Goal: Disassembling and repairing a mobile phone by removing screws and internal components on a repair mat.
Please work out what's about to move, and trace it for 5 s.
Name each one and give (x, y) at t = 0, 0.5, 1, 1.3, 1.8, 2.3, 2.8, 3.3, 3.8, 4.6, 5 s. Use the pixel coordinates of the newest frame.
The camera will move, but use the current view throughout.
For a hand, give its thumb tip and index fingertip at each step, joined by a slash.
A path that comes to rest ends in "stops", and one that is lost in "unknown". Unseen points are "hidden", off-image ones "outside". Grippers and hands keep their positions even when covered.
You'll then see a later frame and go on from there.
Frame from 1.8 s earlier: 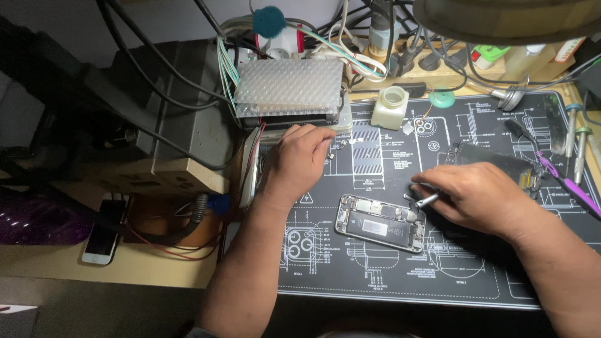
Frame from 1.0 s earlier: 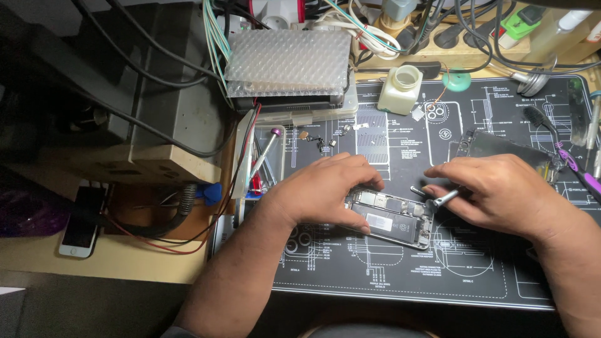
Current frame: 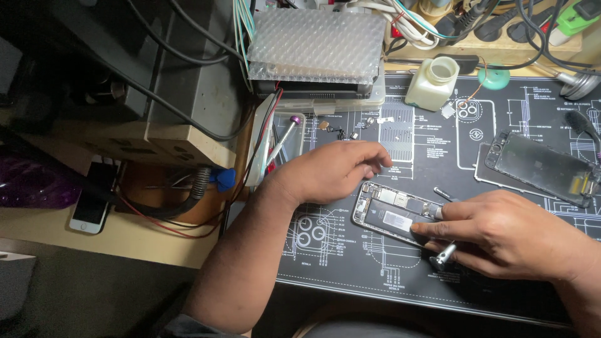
opened phone body with battery: (395, 216) (393, 216) (380, 237) (387, 233) (403, 227) (391, 229) (388, 212) stops
silver precision screwdriver with black cap: (445, 253) (434, 237) (443, 283) (586, 164) (471, 169) (484, 164) (484, 175) (477, 174) (478, 177) (441, 180) (438, 178)
left hand: (367, 170)/(386, 169) (368, 173)/(369, 165) (386, 226)/(367, 194) (408, 243)/(361, 185) (431, 265)/(403, 197) (363, 264)/(413, 209) (391, 243)/(403, 200) (387, 237)/(401, 199) stops
right hand: (441, 255)/(408, 233) (417, 244)/(415, 192) (427, 284)/(420, 264) (573, 167)/(497, 148) (447, 177)/(439, 164) (457, 173)/(446, 162) (453, 186)/(456, 178) (450, 185)/(447, 182) (449, 189)/(448, 184) (424, 195)/(431, 184) (430, 198)/(470, 150)

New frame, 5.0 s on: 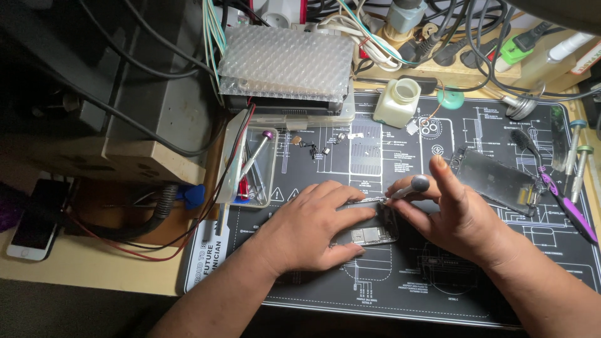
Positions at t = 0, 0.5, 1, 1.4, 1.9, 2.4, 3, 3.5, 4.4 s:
silver precision screwdriver with black cap: (406, 192) (405, 190) (405, 188) (405, 187) (501, 145) (495, 131) (467, 137) (422, 166) (533, 151)
right hand: (399, 210)/(433, 166) (403, 202)/(419, 174) (416, 186)/(423, 171) (403, 191)/(416, 173) (472, 148)/(480, 146) (469, 133)/(468, 129) (445, 141)/(441, 135) (406, 170)/(401, 159) (500, 144)/(493, 144)

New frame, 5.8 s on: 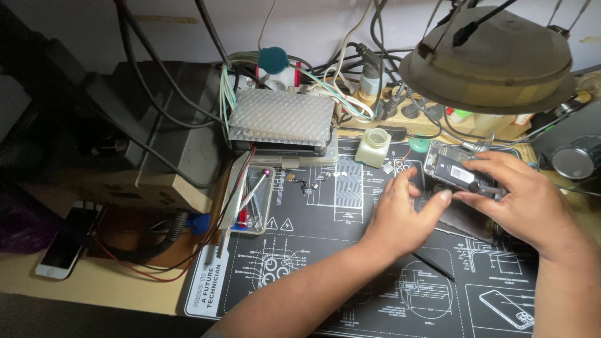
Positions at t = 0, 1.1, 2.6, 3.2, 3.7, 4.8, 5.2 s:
silver precision screwdriver with black cap: (490, 191) (501, 188) (476, 196) (494, 213) (459, 221) (405, 219) (399, 219)
black phone screen assembly: (462, 216) (459, 225) (345, 261) (335, 232) (332, 230) (329, 232) (336, 234)
thin metal screen shield plate: (430, 221) (430, 221) (430, 221) (430, 221) (432, 219) (388, 241) (382, 236)
left hand: (444, 195)/(413, 170) (441, 248)/(436, 210) (341, 287)/(342, 249) (343, 246)/(337, 230) (332, 235)/(329, 228) (319, 212)/(319, 206) (321, 212)/(327, 211)
right hand: (463, 200)/(466, 166) (473, 196)/(476, 164) (460, 199)/(463, 173) (496, 226)/(508, 211) (449, 232)/(440, 206) (395, 233)/(404, 227) (388, 230)/(397, 230)

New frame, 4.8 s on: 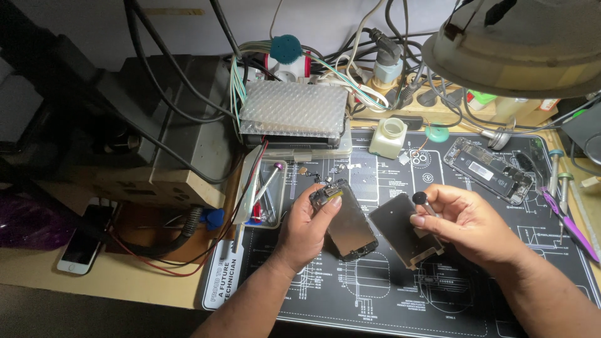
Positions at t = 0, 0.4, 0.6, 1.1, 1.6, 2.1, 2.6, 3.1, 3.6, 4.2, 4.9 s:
silver precision screwdriver with black cap: (427, 207) (421, 207) (449, 190) (468, 190) (451, 192) (454, 204) (454, 194) (451, 206) (417, 210) (405, 206) (403, 211)
black phone screen assembly: (345, 221) (352, 222) (356, 227) (354, 219) (354, 212) (355, 205) (350, 205) (355, 203) (338, 189) (357, 204) (360, 207)
thin metal screen shield plate: (406, 230) (399, 224) (422, 222) (427, 221) (414, 210) (419, 186) (405, 202) (405, 188) (370, 208) (365, 208) (366, 212)
left hand: (337, 201)/(337, 194) (339, 201)/(346, 200) (341, 205)/(352, 198) (340, 202)/(349, 194) (344, 214)/(343, 193) (344, 216)/(342, 201) (336, 198)/(345, 187) (332, 203)/(337, 182) (324, 198)/(327, 182) (343, 211)/(350, 187) (351, 211)/(354, 188)
right hand: (417, 222)/(427, 216) (409, 218)/(419, 218) (430, 205)/(441, 210) (436, 207)/(433, 149) (432, 206)/(420, 171) (450, 177)/(461, 184) (437, 189)/(438, 187) (425, 207)/(426, 164) (395, 214)/(399, 208) (382, 214)/(388, 206) (383, 218)/(392, 210)

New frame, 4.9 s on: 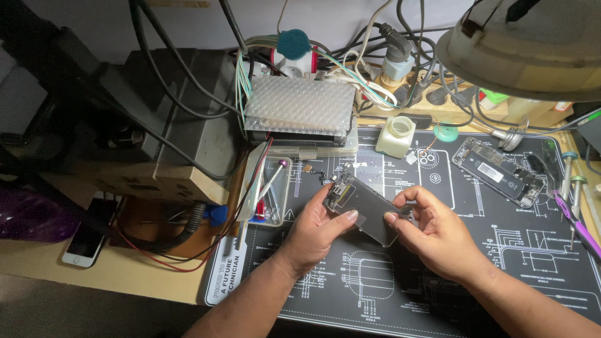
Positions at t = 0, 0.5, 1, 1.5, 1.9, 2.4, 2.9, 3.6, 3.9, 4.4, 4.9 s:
silver precision screwdriver with black cap: (408, 212) (411, 214) (409, 215) (413, 217) (417, 215) (436, 233) (438, 240) (425, 226) (426, 218) (423, 215) (421, 217)
black phone screen assembly: (364, 207) (364, 208) (364, 210) (365, 211) (363, 210) (369, 222) (370, 226) (367, 215) (365, 214) (363, 210) (359, 203)
thin metal screen shield plate: (371, 212) (370, 213) (370, 215) (372, 215) (369, 214) (375, 227) (375, 231) (371, 218) (369, 217) (367, 211) (361, 205)
left hand: (356, 212)/(359, 188) (355, 210)/(359, 190) (354, 210)/(356, 188) (354, 213)/(352, 188) (352, 211)/(352, 191) (346, 226)/(345, 198) (352, 230)/(355, 210) (350, 210)/(349, 193) (350, 211)/(326, 182) (377, 231)/(381, 220) (362, 221)/(357, 189)
right hand: (388, 219)/(397, 211) (387, 218)/(397, 208) (388, 217)/(399, 221) (388, 221)/(406, 210) (393, 219)/(405, 217) (407, 233)/(409, 229) (406, 240)/(413, 235) (397, 243)/(395, 213) (399, 228)/(390, 216) (396, 222)/(390, 208) (398, 222)/(388, 216)

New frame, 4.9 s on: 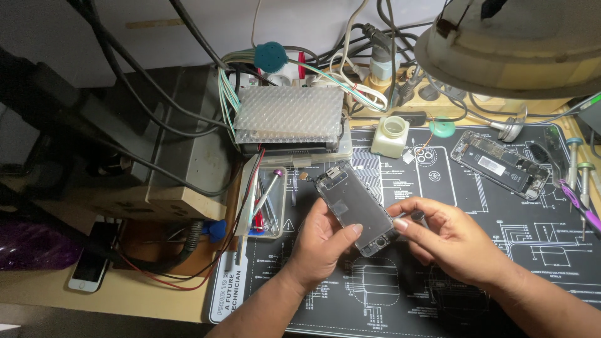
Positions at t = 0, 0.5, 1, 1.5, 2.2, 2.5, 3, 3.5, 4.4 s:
silver precision screwdriver with black cap: (420, 219) (419, 226) (412, 243) (501, 176) (427, 192) (420, 179) (413, 177) (418, 178) (413, 240)
black phone screen assembly: (355, 208) (357, 213) (359, 223) (317, 222) (310, 218) (311, 219) (313, 217) (319, 215) (320, 210)
thin metal screen shield plate: (357, 210) (359, 216) (360, 225) (316, 222) (308, 217) (309, 216) (312, 214) (318, 211) (319, 206)
left hand: (359, 227)/(352, 194) (347, 212)/(359, 203) (368, 238)/(364, 211) (330, 226)/(316, 182) (321, 218)/(314, 202) (328, 223)/(318, 206) (330, 217)/(319, 205) (333, 219)/(324, 197) (331, 213)/(326, 197)
right hand: (397, 225)/(386, 220) (395, 239)/(393, 231) (385, 258)/(396, 256) (521, 162)/(502, 168) (403, 195)/(400, 190) (398, 183)/(396, 185) (393, 180)/(390, 181) (395, 182)/(393, 180) (388, 251)/(377, 243)

